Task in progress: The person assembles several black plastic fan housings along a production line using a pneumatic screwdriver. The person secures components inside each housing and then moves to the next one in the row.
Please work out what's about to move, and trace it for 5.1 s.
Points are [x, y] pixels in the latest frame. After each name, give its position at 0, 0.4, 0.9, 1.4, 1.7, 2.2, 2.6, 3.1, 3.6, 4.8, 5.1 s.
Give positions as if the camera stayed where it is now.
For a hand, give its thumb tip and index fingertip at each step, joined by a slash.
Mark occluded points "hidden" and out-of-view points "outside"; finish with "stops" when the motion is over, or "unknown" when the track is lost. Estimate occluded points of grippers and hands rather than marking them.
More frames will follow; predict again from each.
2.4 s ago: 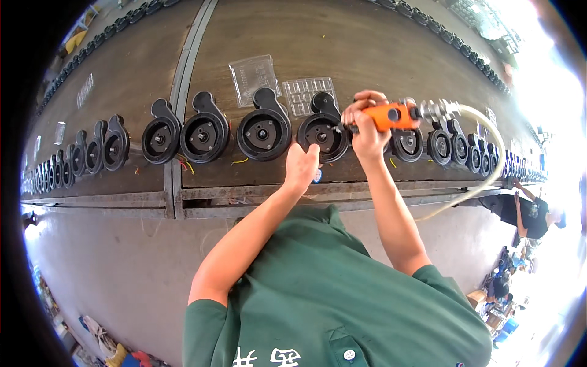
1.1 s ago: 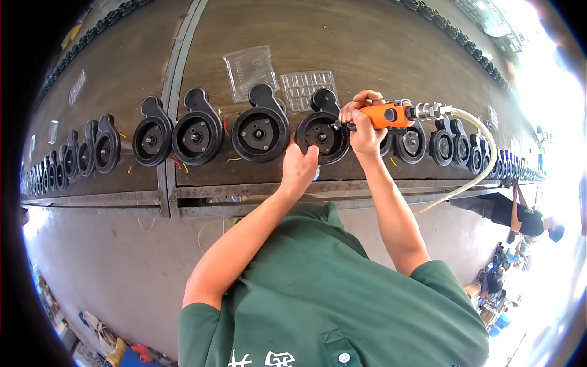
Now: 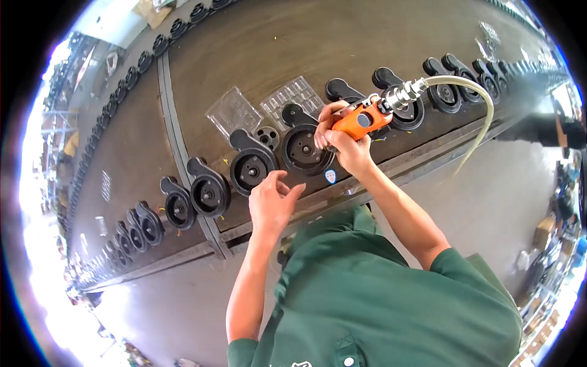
orange pneumatic screwdriver: [363, 120] [359, 124] [328, 149] [347, 132] [331, 134] [327, 144] [337, 138] [381, 131] [349, 131] [340, 116] [338, 124]
left hand: [304, 187]/[288, 177] [307, 173]/[287, 168] [300, 160]/[295, 157] [296, 160]/[295, 156] [283, 164]/[284, 158] [275, 165]/[277, 163] [281, 158]/[276, 160] [281, 164]/[278, 164] [282, 173]/[278, 176] [302, 195]/[295, 188] [306, 197]/[299, 190]
right hand: [325, 135]/[322, 119] [327, 137]/[325, 124] [307, 162]/[301, 153] [307, 148]/[302, 140] [304, 150]/[305, 136] [302, 148]/[304, 138] [308, 140]/[312, 127] [344, 132]/[347, 118] [321, 133]/[319, 124] [316, 130]/[315, 117] [314, 137]/[314, 123]

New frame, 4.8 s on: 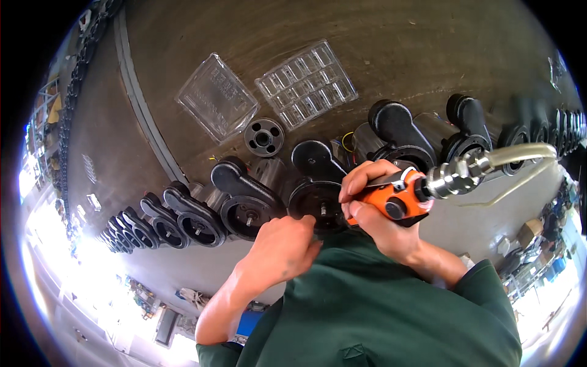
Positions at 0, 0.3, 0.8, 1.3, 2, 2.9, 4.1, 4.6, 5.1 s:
orange pneumatic screwdriver: [393, 199] [386, 210] [396, 213] [412, 218] [428, 307] [401, 307] [340, 237] [311, 211] [256, 231]
black plastic fan housing: [320, 198] [320, 198] [320, 198] [320, 198] [320, 198] [320, 198] [328, 176] [312, 179] [318, 151]
left hand: [314, 245]/[306, 230] [319, 246]/[311, 232] [315, 233]/[310, 221] [312, 218]/[307, 211] [321, 261]/[318, 254] [316, 247]/[316, 224] [331, 184]/[319, 156] [316, 180]/[312, 158] [299, 180]/[300, 160]
right hand: [350, 207]/[354, 187] [344, 215]/[350, 198] [353, 213]/[364, 198] [372, 215]/[384, 197] [407, 305]/[417, 297] [363, 298]/[376, 307] [298, 218]/[291, 214] [276, 218]/[271, 215] [258, 249]/[250, 236]

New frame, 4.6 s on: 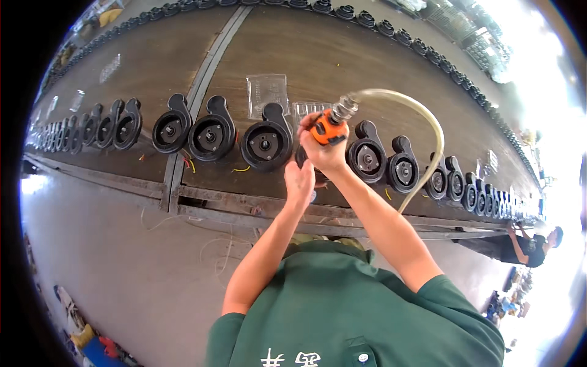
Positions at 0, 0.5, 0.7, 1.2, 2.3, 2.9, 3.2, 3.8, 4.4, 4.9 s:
orange pneumatic screwdriver: [328, 128] [298, 119] [299, 117] [441, 168] [439, 175] [419, 156] [424, 149] [420, 140] [409, 129] [414, 145]
black plastic fan housing: [305, 156] [315, 147] [313, 142] [331, 146] [319, 152] stops
left hand: [309, 157]/[308, 149] [296, 154]/[298, 150] [296, 155]/[298, 149] [338, 168]/[335, 156] [350, 171]/[358, 147] [350, 171]/[354, 150] stops
right hand: [302, 132]/[303, 125] [287, 133]/[289, 123] [289, 129]/[293, 118] [422, 157]/[428, 146] [422, 166]/[427, 156] [398, 146]/[403, 140] [402, 139]/[407, 134] [401, 132]/[404, 128] [387, 126]/[390, 121] [389, 143]/[394, 134]

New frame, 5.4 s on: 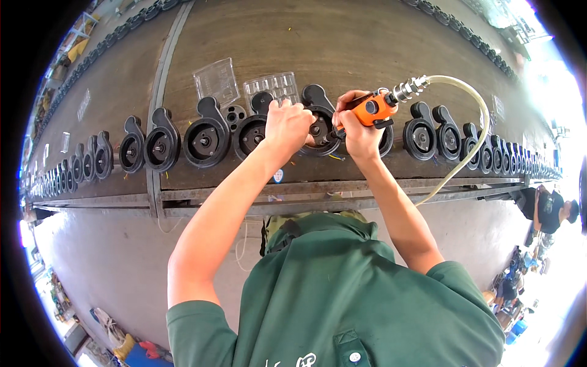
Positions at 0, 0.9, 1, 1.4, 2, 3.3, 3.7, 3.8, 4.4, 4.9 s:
orange pneumatic screwdriver: [372, 109] [366, 122] [367, 122] [364, 119] [349, 96] [341, 88] [336, 90] [334, 91] [324, 91] [343, 115]
left hand: [310, 142]/[310, 122] [308, 138]/[311, 118] [310, 132]/[309, 113] [314, 144]/[312, 147] [312, 135]/[306, 137] [312, 135]/[312, 134] [312, 134]/[311, 138] [312, 133]/[309, 137] [308, 136]/[302, 133] [310, 132]/[307, 133]
right hand: [340, 110]/[343, 101] [331, 123]/[335, 111] [333, 123]/[337, 111] [332, 120]/[335, 107] [315, 97]/[317, 85] [309, 94]/[311, 82] [304, 100]/[305, 88] [302, 101]/[303, 88] [294, 103]/[295, 95] [309, 111]/[309, 97]

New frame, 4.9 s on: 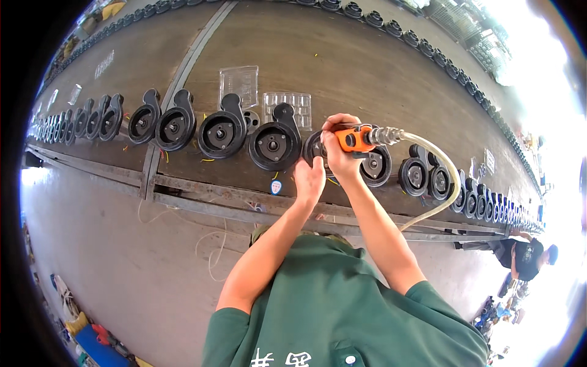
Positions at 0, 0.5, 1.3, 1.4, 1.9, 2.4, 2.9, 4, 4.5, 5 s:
orange pneumatic screwdriver: [355, 139] [380, 146] [370, 149] [365, 154] [389, 134] [384, 121] [375, 122] [448, 198] [439, 185] [425, 163]
black plastic fan housing: [319, 151] [324, 147] [322, 147] [324, 148] [325, 147] [326, 147] [323, 148] [323, 130] stops
left hand: [315, 153]/[312, 154] [313, 154]/[315, 151] [314, 154]/[315, 150] [315, 154]/[314, 150] [314, 153]/[316, 149] [314, 154]/[314, 150] [313, 154]/[314, 151] [343, 165]/[341, 150] [351, 171]/[361, 149] [355, 173]/[357, 155]
right hand: [326, 130]/[330, 117] [350, 138]/[356, 126] [340, 145]/[346, 134] [335, 149]/[340, 140] [355, 125]/[361, 113] [357, 117]/[361, 108] [349, 120]/[353, 111] [435, 182]/[442, 175] [422, 167]/[432, 160] [406, 151]/[412, 144]

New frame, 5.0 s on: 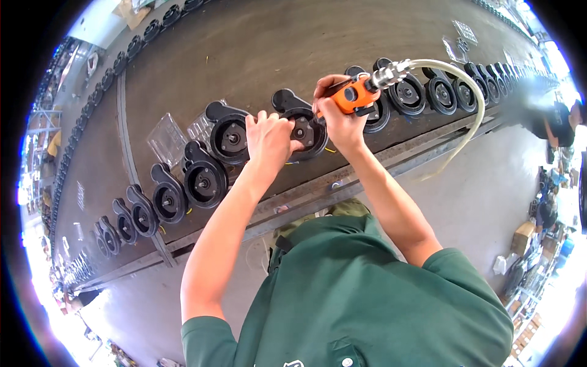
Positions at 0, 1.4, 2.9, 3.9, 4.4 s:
orange pneumatic screwdriver: [354, 95] [305, 75] [330, 88] [341, 105] [342, 98]
right hand: [319, 99]/[320, 86] [283, 88]/[283, 83] [299, 98]/[296, 89] [313, 116]/[311, 107] [312, 111]/[312, 102]

